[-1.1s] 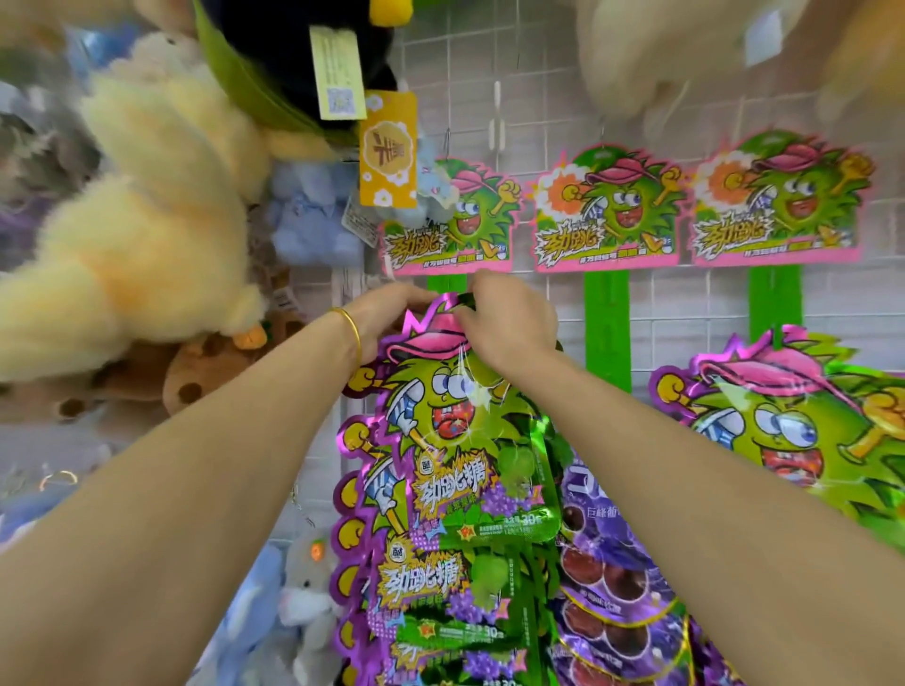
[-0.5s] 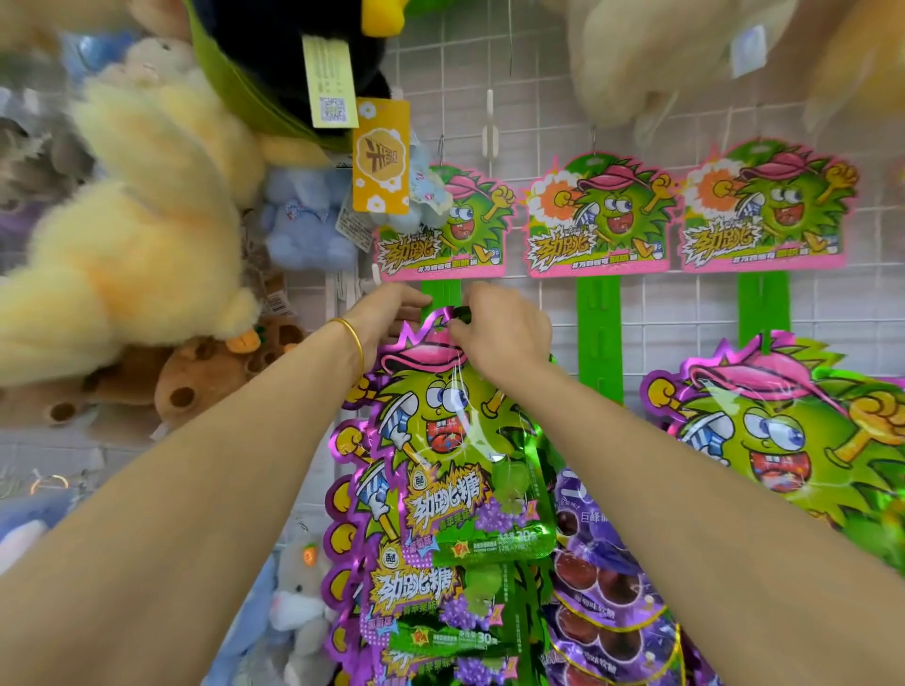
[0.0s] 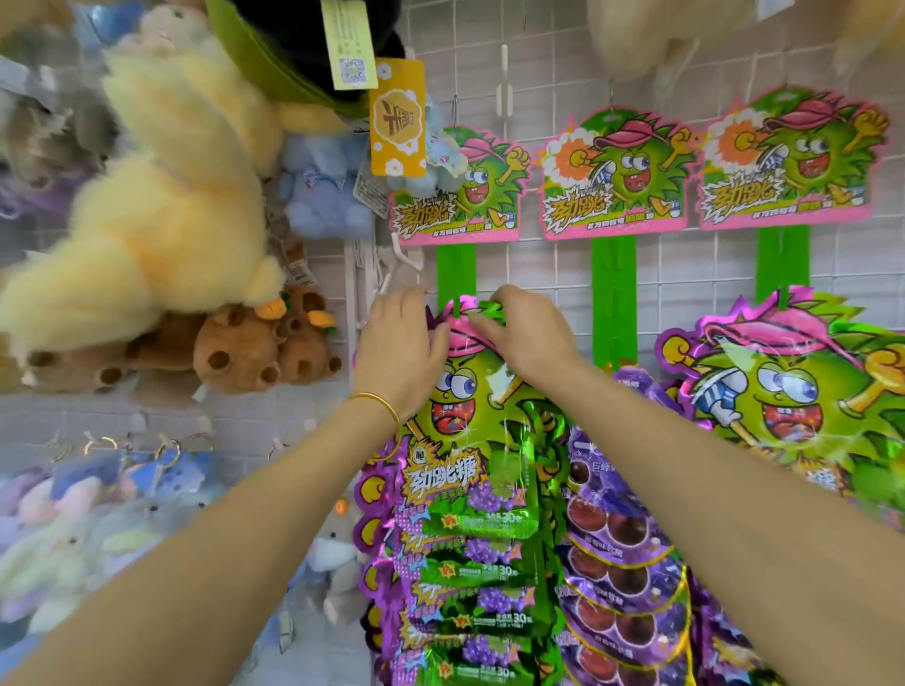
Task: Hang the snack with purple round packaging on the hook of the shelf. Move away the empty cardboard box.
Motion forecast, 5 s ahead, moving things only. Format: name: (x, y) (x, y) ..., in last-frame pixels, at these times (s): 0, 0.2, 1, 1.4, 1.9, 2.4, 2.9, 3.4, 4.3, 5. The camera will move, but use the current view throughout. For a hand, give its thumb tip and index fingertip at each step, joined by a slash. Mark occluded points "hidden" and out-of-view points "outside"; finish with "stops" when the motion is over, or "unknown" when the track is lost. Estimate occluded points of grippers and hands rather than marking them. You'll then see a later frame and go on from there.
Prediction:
left hand: (441, 324)/(426, 298) (463, 382)/(439, 332) outside outside outside outside outside outside unknown
right hand: (468, 312)/(495, 308) (498, 333)/(519, 296) outside outside outside outside outside outside outside outside

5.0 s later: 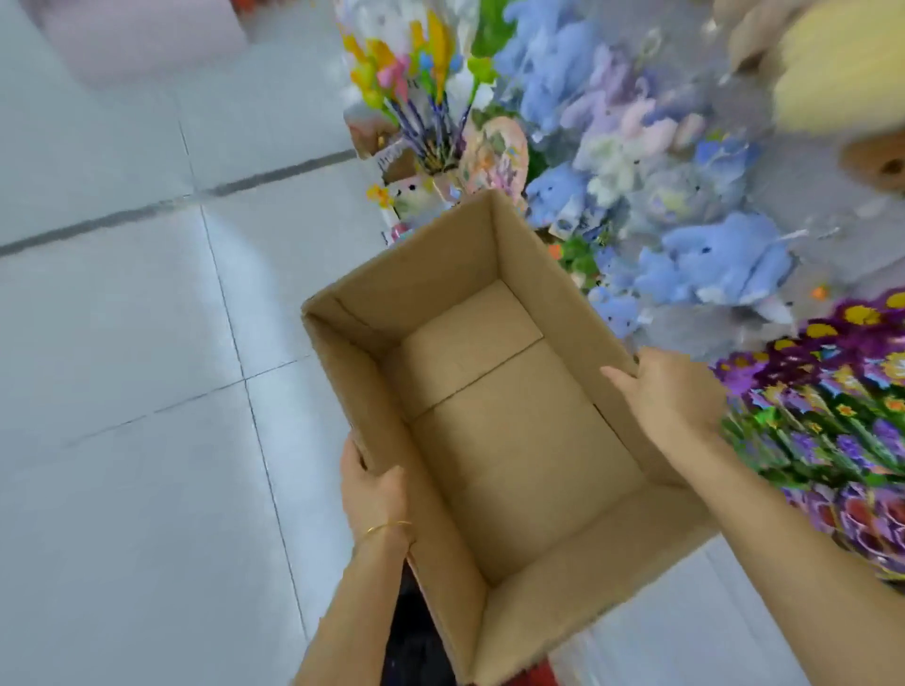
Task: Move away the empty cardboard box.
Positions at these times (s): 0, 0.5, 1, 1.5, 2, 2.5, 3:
empty brown cardboard box: (509, 431) (88, 137) outside outside outside outside outside
left hand: (399, 473)/(379, 422) (55, 231)/(9, 193) outside outside outside outside outside
right hand: (609, 368)/(644, 391) (280, 122)/(310, 131) outside/(94, 0) outside outside outside outside

